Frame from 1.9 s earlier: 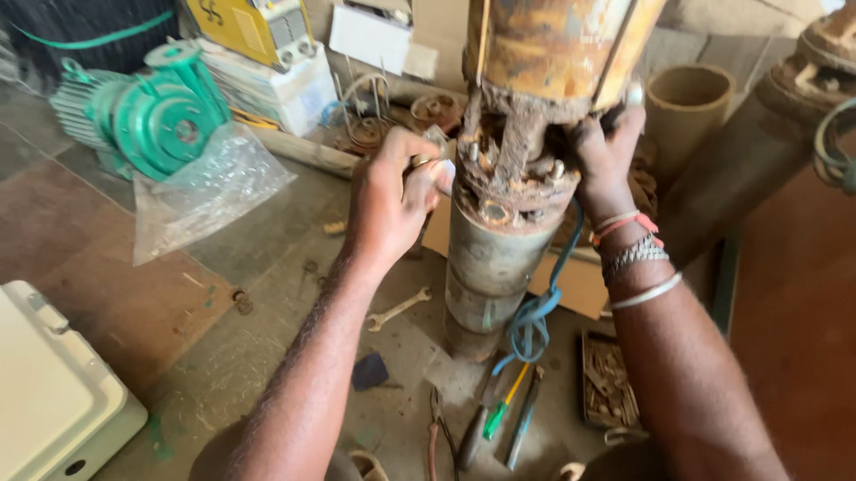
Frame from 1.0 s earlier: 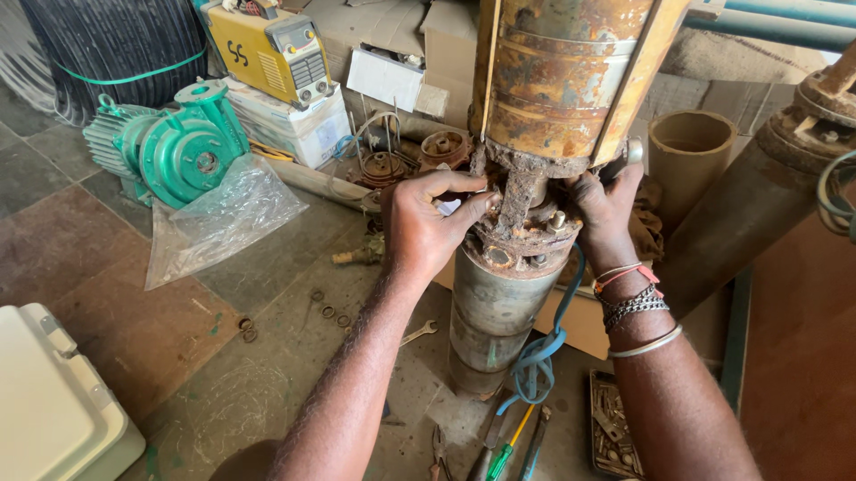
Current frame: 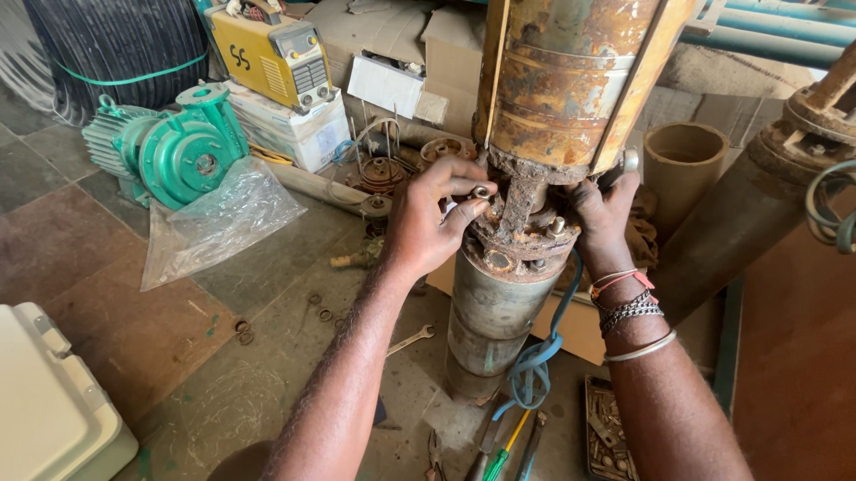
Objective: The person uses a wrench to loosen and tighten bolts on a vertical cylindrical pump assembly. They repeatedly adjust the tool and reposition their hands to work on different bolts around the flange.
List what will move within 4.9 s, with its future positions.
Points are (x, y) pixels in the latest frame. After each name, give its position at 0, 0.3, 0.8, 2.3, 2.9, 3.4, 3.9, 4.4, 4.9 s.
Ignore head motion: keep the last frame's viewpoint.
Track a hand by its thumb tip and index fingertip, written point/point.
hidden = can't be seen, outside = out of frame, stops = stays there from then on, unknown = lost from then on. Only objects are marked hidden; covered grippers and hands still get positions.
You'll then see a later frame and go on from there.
steel combination wrench: (613, 172) (613, 174) (612, 174) (613, 176) (614, 174) (615, 173) (636, 182) (653, 156) (580, 163)
rusty yellow and grey cylindrical pump assembly: (527, 186) (524, 187) (525, 188) (527, 190) (527, 188) (524, 188) (547, 189) (534, 187) (549, 197)
left hand: (481, 203)/(480, 183) (493, 205)/(481, 193) (491, 207)/(488, 192) (487, 199)/(491, 179) (471, 192)/(470, 160) (478, 198)/(472, 191) (526, 207)/(475, 136) (567, 178)/(445, 100) (591, 192)/(456, 112)
right hand: (574, 181)/(598, 150) (574, 182)/(601, 148) (573, 182)/(604, 148) (574, 181)/(598, 150) (577, 183)/(606, 154) (573, 182)/(604, 155) (627, 173)/(634, 162) (759, 144)/(693, 146) (619, 133)/(605, 144)

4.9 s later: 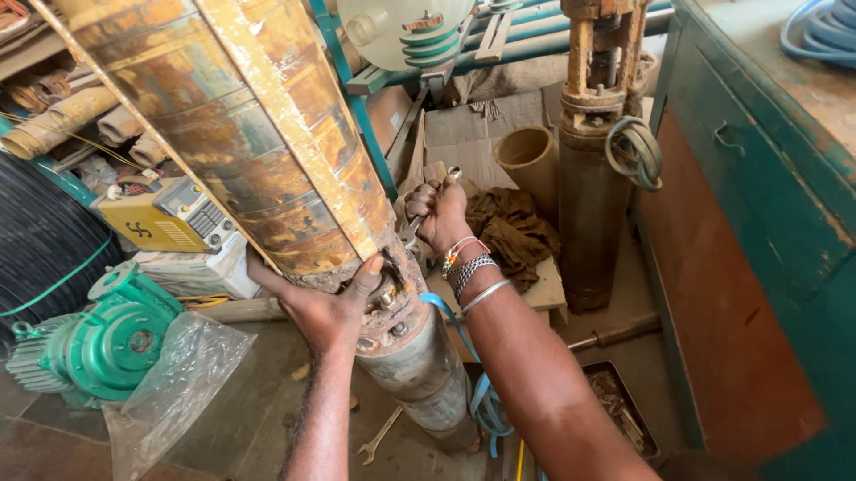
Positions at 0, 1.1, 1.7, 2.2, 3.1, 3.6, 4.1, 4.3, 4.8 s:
steel combination wrench: (428, 207) (459, 219) (464, 243) (462, 214) (471, 221) (477, 255) (496, 195) (403, 273) (446, 255)
left hand: (378, 263)/(249, 245) (404, 261)/(258, 263) (393, 266)/(285, 277) (402, 280)/(316, 275) (393, 273)/(315, 272) (377, 287)/(319, 266) (316, 301)/(296, 187) (308, 303)/(298, 198) (334, 293)/(275, 217)
right hand: (448, 171)/(438, 186) (482, 214)/(500, 201) (477, 241)/(512, 243) (463, 209)/(500, 198) (460, 239)/(497, 215) (474, 261)/(509, 248) (433, 245)/(450, 220) (380, 264)/(393, 232) (396, 255)/(394, 232)

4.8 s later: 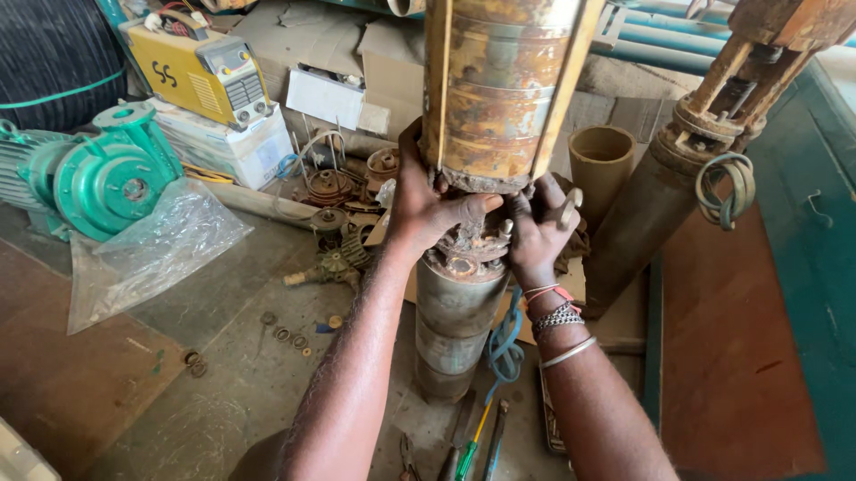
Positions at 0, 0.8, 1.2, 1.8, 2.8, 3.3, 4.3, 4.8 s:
steel combination wrench: (568, 210) (547, 133) (545, 147) (594, 266) (562, 190) (611, 265) (587, 204) (603, 285)
small hex nut: hidden hidden (541, 216) (541, 216) (527, 211) hidden hidden (564, 213)
left hand: (493, 203)/(433, 111) (507, 199)/(431, 170) (502, 213)/(471, 125) (510, 201)/(432, 140) (509, 257)/(520, 207) (513, 251)/(521, 204) stops
right hand: (516, 194)/(523, 171) (511, 155)/(493, 148) (516, 169)/(513, 175) (605, 282)/(591, 255) (600, 170)/(581, 184) (618, 246)/(594, 240) (618, 189)/(596, 201) (624, 317)/(592, 301)

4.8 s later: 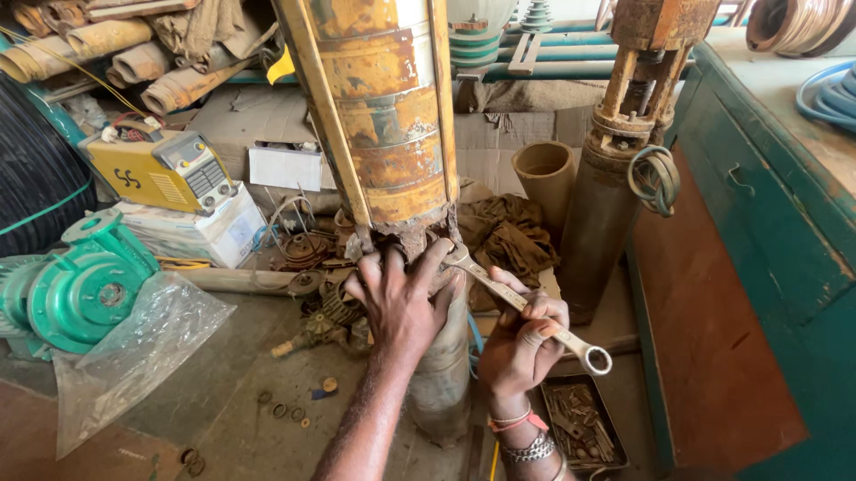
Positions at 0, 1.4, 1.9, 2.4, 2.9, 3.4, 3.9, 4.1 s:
steel combination wrench: (527, 307) (474, 212) (483, 358) (529, 243) (493, 221) (502, 227) (439, 335) (446, 355)
right hand: (548, 336)/(524, 323) (493, 182)/(481, 200) (477, 338)/(467, 331) (572, 230)/(545, 241) (528, 197)/(506, 214) (533, 206)/(516, 218) (422, 374)/(424, 360) (436, 398)/(434, 377)

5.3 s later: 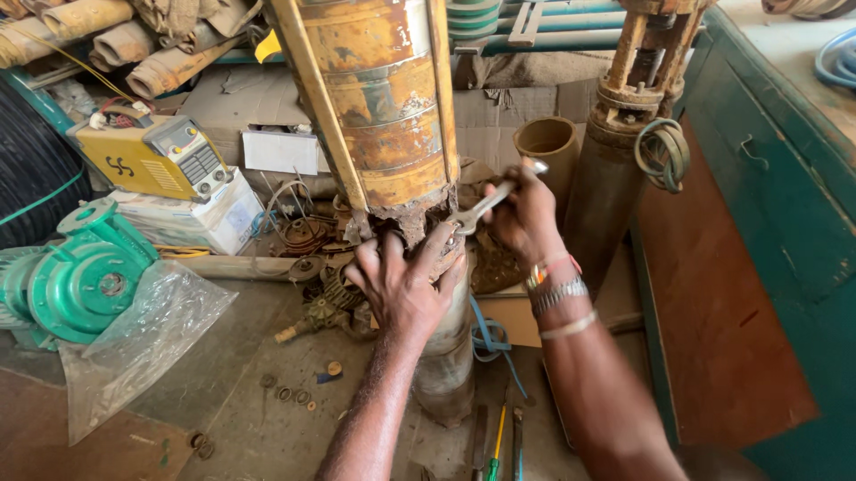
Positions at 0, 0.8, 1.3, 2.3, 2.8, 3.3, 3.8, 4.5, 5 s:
steel combination wrench: (498, 195) (458, 361) (525, 215) (567, 254) (501, 203) (483, 320) (522, 216) (522, 308) (562, 238)
left hand: (460, 262)/(446, 228) (432, 270)/(446, 227) (463, 266)/(445, 232) stops
right hand: (528, 164)/(510, 177) (422, 420)/(431, 403) (589, 179)/(565, 197) (665, 236)/(610, 258) (544, 159)/(537, 184) (511, 368)/(488, 369) (585, 175)/(564, 203) (556, 314)/(523, 327) (655, 217)/(608, 244)

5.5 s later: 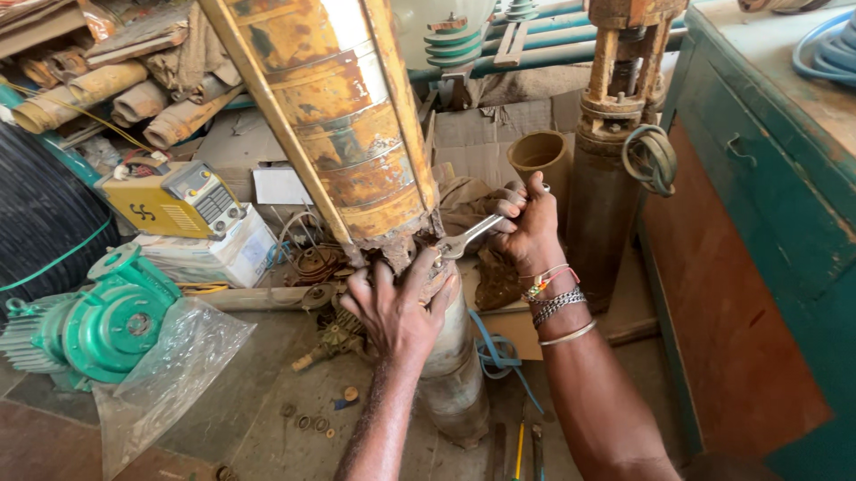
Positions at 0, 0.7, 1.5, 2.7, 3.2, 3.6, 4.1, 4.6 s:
steel combination wrench: (492, 220) (517, 271) (496, 226) (479, 219) (478, 226) (506, 300) (474, 342) (571, 320)
right hand: (539, 172)/(527, 199) (576, 247)/(546, 281) (547, 175)/(531, 204) (505, 180)/(505, 197) (505, 188)/(505, 206) (567, 315)/(534, 324) (525, 368)/(494, 374) (677, 337)/(619, 355)

